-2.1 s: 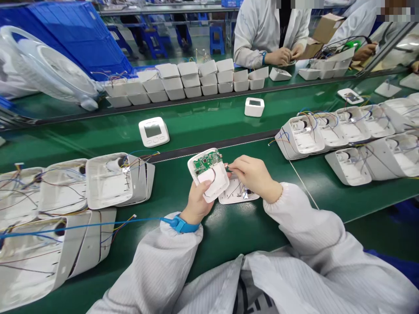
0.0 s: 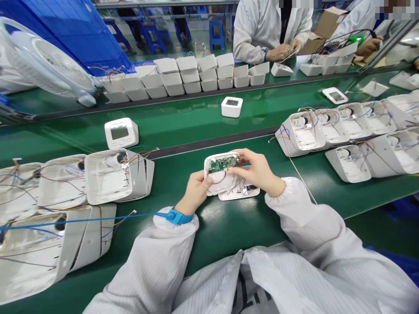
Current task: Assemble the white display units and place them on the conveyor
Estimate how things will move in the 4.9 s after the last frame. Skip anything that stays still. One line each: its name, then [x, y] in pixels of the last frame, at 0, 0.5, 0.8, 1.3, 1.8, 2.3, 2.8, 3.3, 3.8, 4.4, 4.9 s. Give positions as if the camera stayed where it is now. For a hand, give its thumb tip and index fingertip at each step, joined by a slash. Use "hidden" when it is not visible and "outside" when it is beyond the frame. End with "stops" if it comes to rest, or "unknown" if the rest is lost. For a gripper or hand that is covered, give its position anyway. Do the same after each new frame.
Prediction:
white display front panel with circuit board: [222, 172] [225, 170] [215, 169] [215, 170] [215, 170] [216, 169] [221, 169] [218, 169] [223, 171] [239, 182] [241, 185]
white base housing with wires: [240, 189] [240, 189] [240, 189] [240, 189] [240, 189] [240, 189] [240, 189] [240, 189] [240, 189] [250, 188] [245, 192]
left hand: [209, 175]/[219, 171] [234, 187]/[220, 155] [224, 186]/[216, 159] [223, 190]/[217, 160] [222, 190]/[220, 162] [222, 188]/[224, 163] [226, 188]/[225, 161] [224, 188]/[224, 163] [231, 191]/[223, 160] [238, 201]/[243, 169] [244, 207]/[242, 170]
right hand: [228, 170]/[229, 156] [228, 178]/[221, 164] [234, 174]/[236, 176] [225, 175]/[228, 175] [225, 175]/[224, 175] [227, 173]/[225, 175] [226, 174]/[226, 175] [237, 186]/[233, 184] [234, 178]/[232, 181] [239, 175]/[238, 178] [228, 162]/[226, 159]

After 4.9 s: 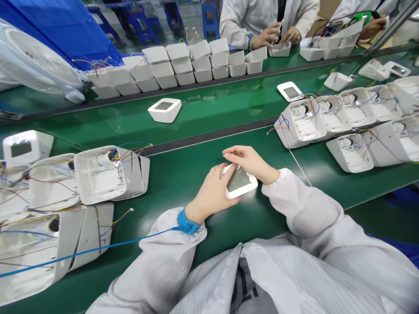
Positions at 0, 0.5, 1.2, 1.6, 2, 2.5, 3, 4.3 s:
white display front panel with circuit board: [238, 180] [233, 172] [239, 175] [234, 167] [226, 156] [228, 164] [228, 164] [153, 116]
white base housing with wires: [240, 188] [225, 180] [226, 169] [223, 164] [222, 163] [219, 158] [221, 158] [156, 126]
left hand: [243, 202]/[239, 164] [220, 170]/[219, 158] [224, 173]/[227, 166] [214, 164]/[218, 160] [200, 158]/[205, 152] [221, 171]/[201, 148] [222, 168]/[203, 154] [226, 172]/[227, 167]
right hand: [224, 156]/[222, 154] [229, 154]/[226, 148] [228, 155]/[229, 156] [226, 155]/[226, 151] [227, 155]/[223, 147] [221, 171]/[217, 155] [220, 168]/[217, 155] [216, 119]/[220, 115]

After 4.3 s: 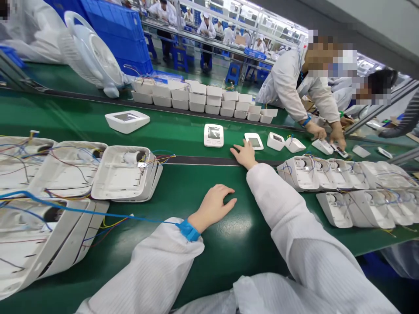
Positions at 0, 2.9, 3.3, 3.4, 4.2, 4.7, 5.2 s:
white display front panel with circuit board: [253, 140] [210, 177] [236, 183] [239, 185] [226, 194] [230, 199] [231, 199]
white base housing with wires: [295, 145] [251, 164] [240, 220] [240, 224] [246, 215] stops
left hand: [235, 199]/[236, 194] [208, 179]/[216, 170] [235, 195]/[240, 187] [238, 197]/[242, 188] [232, 201]/[237, 186] [236, 207]/[241, 195] [236, 208]/[241, 201]
right hand: [232, 149]/[234, 146] [267, 171]/[259, 175] [251, 196]/[245, 190] [240, 198]/[237, 190] [241, 195]/[240, 193] [239, 196]/[240, 198] [238, 195]/[238, 199]

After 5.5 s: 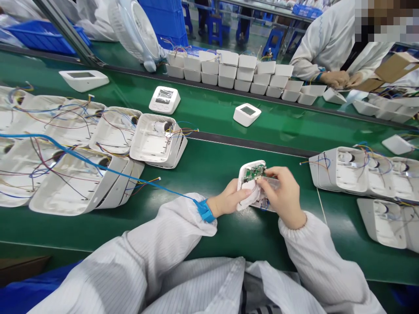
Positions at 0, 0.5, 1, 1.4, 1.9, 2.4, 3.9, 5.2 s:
white display front panel with circuit board: [251, 183] [252, 186] [253, 187] [263, 173] [251, 169] [248, 172] [252, 172] [254, 173]
left hand: [253, 192]/[259, 190] [253, 193]/[261, 190] [254, 194]/[261, 191] [241, 170]/[251, 169] [257, 193]/[254, 155] [251, 198]/[253, 161] [253, 192]/[257, 164] [255, 195]/[259, 167]
right hand: [259, 179]/[263, 172] [259, 182]/[263, 164] [259, 181]/[264, 165] [266, 179]/[270, 174] [266, 175]/[263, 173] [253, 180]/[253, 182] [254, 178]/[252, 180] [263, 191]/[260, 192]

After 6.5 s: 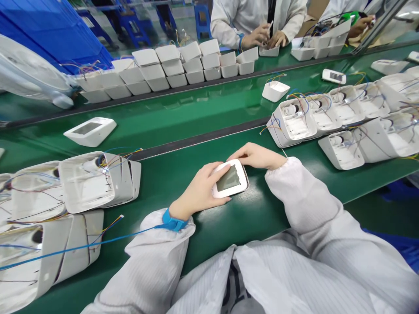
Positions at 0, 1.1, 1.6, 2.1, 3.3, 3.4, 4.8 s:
white display front panel with circuit board: [229, 179] [219, 178] [221, 181] [214, 173] [204, 168] [205, 161] [147, 107]
white base housing with wires: [234, 184] [218, 169] [220, 172] [212, 165] [201, 160] [204, 151] [150, 119]
white base housing with wires: [276, 91] [276, 91] [276, 91] [276, 91] [276, 91] [276, 91] [205, 146]
left hand: [230, 200]/[232, 164] [212, 171]/[216, 165] [216, 175]/[220, 165] [207, 166]/[210, 161] [213, 169]/[195, 151] [213, 168]/[195, 150] [194, 164]/[194, 153]
right hand: [232, 163]/[228, 164] [218, 158]/[217, 153] [218, 156]/[220, 159] [219, 155]/[219, 152] [218, 164]/[213, 149] [224, 155]/[221, 143] [228, 134]/[231, 141]

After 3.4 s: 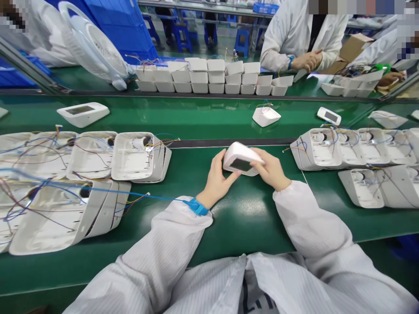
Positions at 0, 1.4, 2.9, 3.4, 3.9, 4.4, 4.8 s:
white display front panel with circuit board: [241, 163] [211, 108] stops
white base housing with wires: [244, 154] [213, 118] stops
white base housing with wires: [266, 116] [241, 151] [249, 183] stops
white display front panel with circuit board: [329, 115] [329, 115] [329, 115] [329, 115] [329, 115] [329, 115] [290, 107]
left hand: [239, 172]/[227, 151] [223, 163]/[224, 154] [235, 172]/[233, 170] [236, 173]/[233, 170] [236, 173]/[236, 172] stops
right hand: [251, 162]/[249, 151] [257, 144]/[257, 151] [245, 154]/[245, 156] [245, 152]/[245, 155] [266, 129]/[267, 129] [272, 119]/[279, 117] [273, 121]/[279, 120]

